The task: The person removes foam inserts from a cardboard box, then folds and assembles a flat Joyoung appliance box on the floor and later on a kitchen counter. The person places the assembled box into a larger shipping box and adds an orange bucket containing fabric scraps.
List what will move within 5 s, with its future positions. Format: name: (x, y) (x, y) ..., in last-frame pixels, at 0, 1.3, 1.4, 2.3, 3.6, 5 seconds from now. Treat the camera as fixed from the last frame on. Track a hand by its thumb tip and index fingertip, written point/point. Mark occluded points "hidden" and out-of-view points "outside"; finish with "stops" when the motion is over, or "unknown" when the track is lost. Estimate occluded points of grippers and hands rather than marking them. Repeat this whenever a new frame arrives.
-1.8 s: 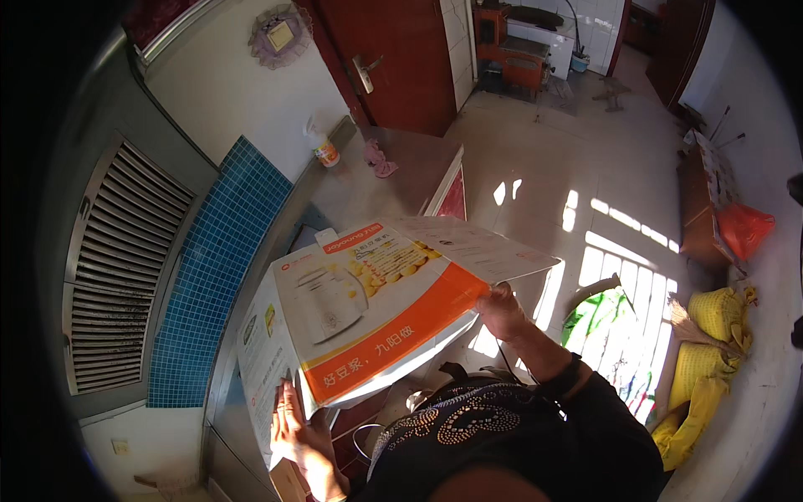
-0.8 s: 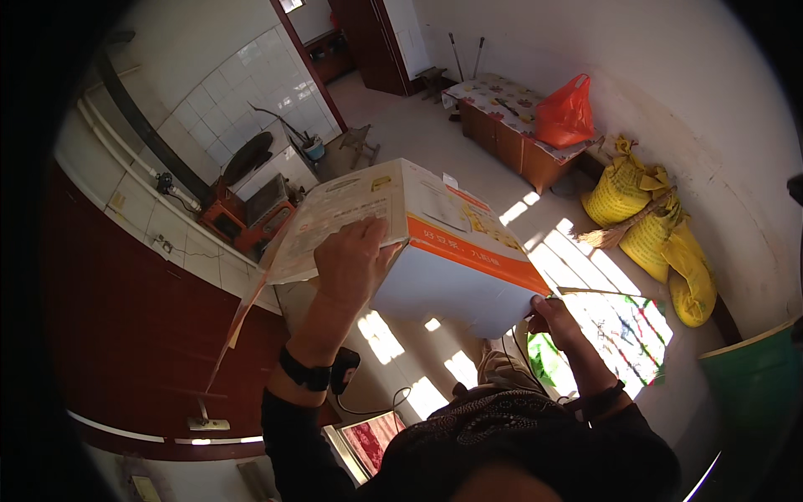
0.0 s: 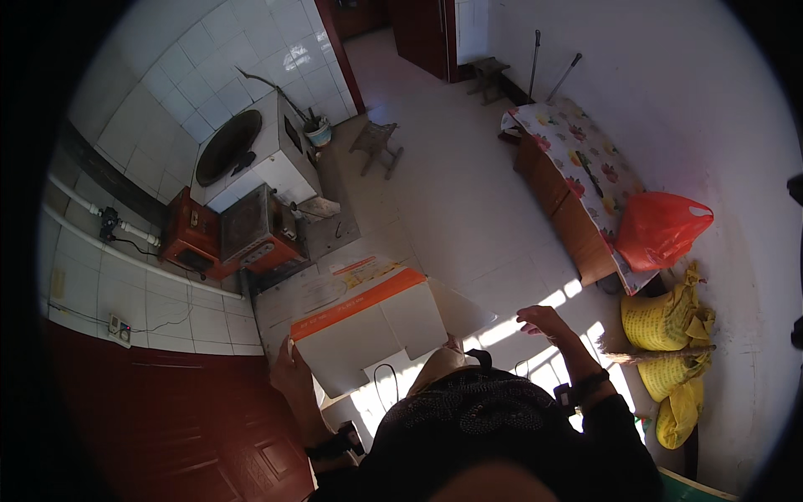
white and orange Joyoung cardboard box: (364, 326) (414, 74) (416, 68) (399, 30) (302, 12) (296, 22)
left hand: (290, 343)/(284, 334) (372, 34)/(370, 32) (377, 28)/(375, 26) (366, 11)/(364, 12) outside (266, 7)/(261, 8)
right hand: (521, 315)/(518, 314) (492, 102)/(491, 103) (491, 100)/(491, 101) (443, 48)/(444, 49) (420, 42)/(421, 41) (380, 43)/(379, 45)

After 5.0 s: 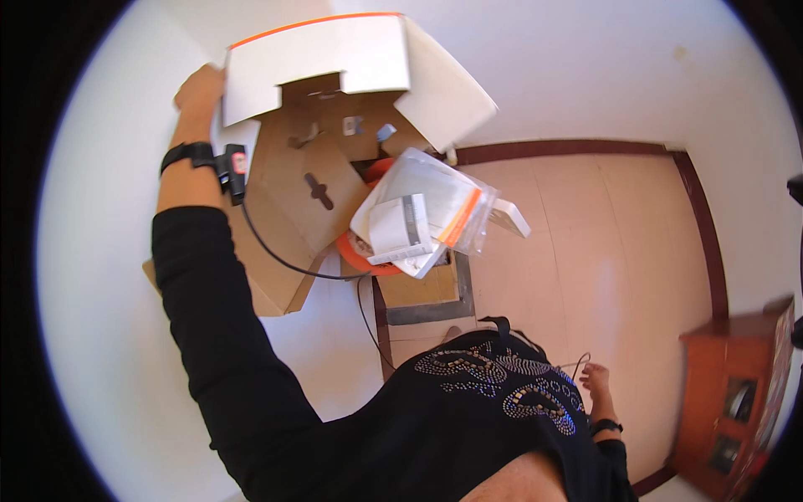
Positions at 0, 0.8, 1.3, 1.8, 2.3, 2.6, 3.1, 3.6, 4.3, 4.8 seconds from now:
white and orange Joyoung cardboard box: (326, 138) (278, 155) (420, 157) stops
white foam insert with clear zip bag: (427, 213) (427, 213) (427, 213) (427, 213) (495, 224) (515, 220) (461, 196) (440, 187) (428, 191) (429, 201)
white paper leaflet with gray stripe: (399, 228) (399, 228) (399, 228) (399, 228) (482, 246) (502, 231) (415, 178) hidden hidden hidden
orange bucket of fabric scraps: (383, 226) (383, 226) (383, 226) (383, 226) (383, 226) (383, 226) (383, 226) (383, 226) (383, 226) (422, 246)
left hand: (221, 70)/(206, 78) (177, 103)/(173, 102) (164, 160)/(152, 141) (420, 374)/(412, 366) (500, 265)/(490, 274) (514, 262)/(510, 267) (424, 244)/(432, 242) (454, 295)/(455, 292) (469, 272)/(453, 262) (454, 255)/(450, 261)
right hand: (586, 368)/(585, 365) (596, 382)/(592, 381) (579, 318)/(578, 317) (596, 309)/(596, 311) (579, 197)/(586, 208) (583, 202)/(581, 213) (514, 154)/(515, 158) (492, 143)/(494, 155) (478, 142)/(481, 155) (480, 153)/(483, 166)

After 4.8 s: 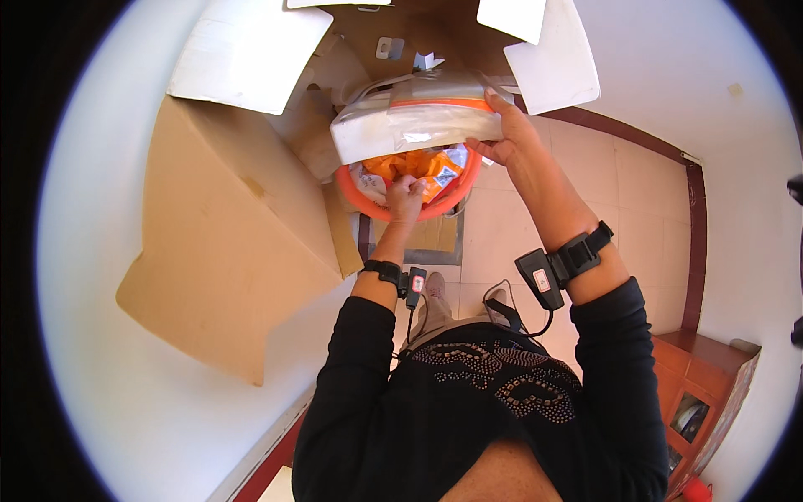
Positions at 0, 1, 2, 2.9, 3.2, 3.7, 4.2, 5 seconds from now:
white foam insert with clear zip bag: (417, 122) (449, 124) (685, 278) (689, 254) stops
white paper leaflet with gray stripe: hidden hidden hidden (410, 338) (410, 338) (516, 211) hidden hidden
orange bucket of fabric scraps: (408, 169) (425, 176) (342, 375) (342, 375) (420, 363) (489, 340) (539, 335) (588, 314)
brown feather duster: hidden hidden hidden (428, 255) (428, 255) (428, 255) (428, 255) (448, 168)
left hand: (423, 181)/(417, 186) (455, 198)/(443, 190) (408, 375)/(441, 341) (505, 382)/(508, 373) (536, 369)/(525, 361) (562, 383)/(545, 369) (548, 372)/(508, 363) (538, 420)/(525, 414)
right hand: (486, 88)/(482, 102) (529, 98)/(520, 111) (715, 210)/(688, 215) (761, 212)/(769, 220) (607, 277)/(604, 233) (670, 149)/(658, 121) (585, 236)/(561, 197) (507, 63)/(500, 74)

